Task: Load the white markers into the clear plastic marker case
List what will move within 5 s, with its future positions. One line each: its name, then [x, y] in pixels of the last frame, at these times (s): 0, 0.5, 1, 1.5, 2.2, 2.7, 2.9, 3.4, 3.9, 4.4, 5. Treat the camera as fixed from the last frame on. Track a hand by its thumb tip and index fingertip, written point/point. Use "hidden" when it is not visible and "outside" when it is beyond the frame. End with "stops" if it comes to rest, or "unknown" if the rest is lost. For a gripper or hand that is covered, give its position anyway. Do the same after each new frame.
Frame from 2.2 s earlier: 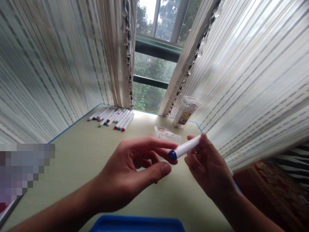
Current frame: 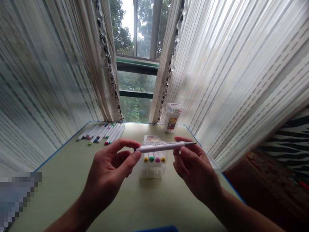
white marker with blue end: [163, 148] [165, 149] [167, 148] [168, 150] [175, 146] [158, 160] [155, 158] [149, 153] stops
left hand: [143, 151]/[139, 149] [146, 152]/[142, 149] [145, 151]/[142, 150] [144, 151]/[142, 150] [132, 145]/[138, 148] [135, 148]/[138, 147] [135, 148]/[138, 148] [139, 150]/[140, 150] [141, 152]/[142, 152] [140, 153]/[143, 155] [142, 154]/[144, 157]
right hand: [180, 147]/[176, 139] [182, 148]/[175, 141] [181, 152]/[175, 142] [181, 154]/[176, 143] [190, 145]/[188, 140] [165, 170]/[162, 164] [159, 166]/[156, 160] [151, 160]/[148, 154] [148, 160]/[145, 153] [152, 164]/[144, 151] [145, 170]/[145, 146]

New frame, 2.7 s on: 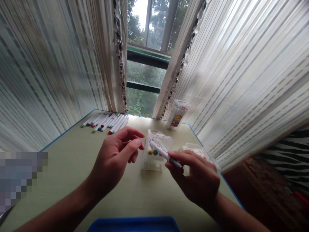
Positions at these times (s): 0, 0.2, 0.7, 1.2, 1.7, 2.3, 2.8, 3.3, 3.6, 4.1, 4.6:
white marker with blue end: [163, 153] [159, 151] [154, 146] [153, 146] [154, 147] [153, 146] [153, 147] [152, 141] stops
left hand: [142, 139]/[144, 139] [142, 139]/[144, 140] [145, 142]/[145, 142] [147, 144]/[148, 144] [146, 145]/[149, 147] [147, 146]/[149, 149] [147, 146]/[150, 150] [146, 146]/[150, 151] [143, 145]/[143, 158] [142, 145]/[136, 153] [144, 155]/[141, 151]
right hand: [169, 164]/[168, 157] [163, 160]/[161, 154] [155, 153]/[153, 147] [152, 152]/[150, 146] [156, 157]/[149, 143] [148, 162]/[150, 139] [145, 163]/[150, 140] [165, 158]/[164, 152] [189, 137]/[183, 152] [184, 138]/[184, 158] [181, 139]/[182, 158]

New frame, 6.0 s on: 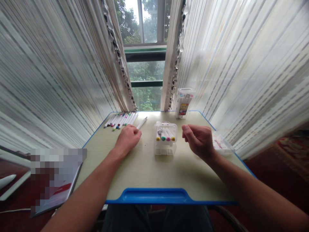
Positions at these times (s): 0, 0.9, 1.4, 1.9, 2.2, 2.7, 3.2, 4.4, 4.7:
white marker with red end: [141, 125] [131, 109] [147, 111] [167, 130] [173, 133] [175, 143] [176, 144] [170, 133] [171, 135]
left hand: [142, 131]/[139, 127] [132, 117]/[133, 118] [140, 130]/[143, 126] [160, 145]/[165, 142] [164, 148]/[168, 144] [115, 150]/[115, 157] [112, 149]/[108, 157] [161, 152]/[159, 157] [162, 154]/[159, 159]
right hand: [183, 125]/[185, 142] [183, 126]/[185, 142] [187, 131]/[188, 148] [185, 143]/[176, 135] [186, 131]/[178, 132] [187, 136]/[181, 137] [187, 136]/[181, 137] [185, 124]/[178, 128] [193, 127]/[184, 130]

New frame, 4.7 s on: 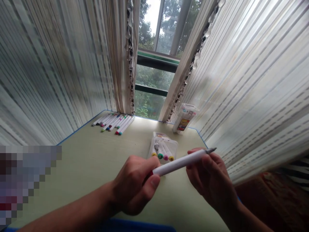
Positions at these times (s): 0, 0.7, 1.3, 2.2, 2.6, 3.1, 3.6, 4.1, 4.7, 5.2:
white marker with red end: [182, 162] [184, 155] [186, 157] [185, 159] stops
left hand: [158, 179]/[154, 185] [160, 168]/[165, 167] [162, 170]/[164, 173] [159, 169]/[160, 179] [159, 169]/[159, 180] [160, 170]/[159, 181] [159, 171]/[160, 181] [159, 171]/[160, 181] [160, 171]/[161, 180] [158, 171]/[162, 181]
right hand: [201, 153]/[189, 153] [203, 145]/[189, 143] [206, 150]/[193, 147] [208, 151]/[201, 152] [208, 152]/[200, 151] stops

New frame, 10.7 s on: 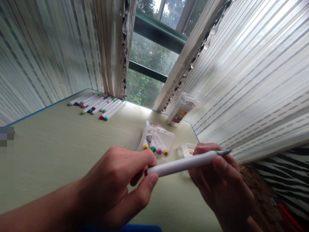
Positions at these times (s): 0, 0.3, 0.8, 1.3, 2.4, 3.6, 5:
white marker with red end: [185, 164] [185, 165] [186, 165] [187, 166] [190, 168] [195, 177] [188, 158]
left hand: [152, 174]/[152, 184] [152, 175]/[152, 185] [151, 174]/[151, 183] [150, 172]/[151, 180] [150, 171]/[151, 178] [149, 171]/[150, 178] [154, 168]/[154, 173]
right hand: [213, 154]/[200, 151] [214, 155]/[201, 154] [214, 158]/[201, 155] [216, 160]/[202, 157] [221, 166]/[207, 162] [220, 179]/[202, 172] [210, 153]/[194, 146]

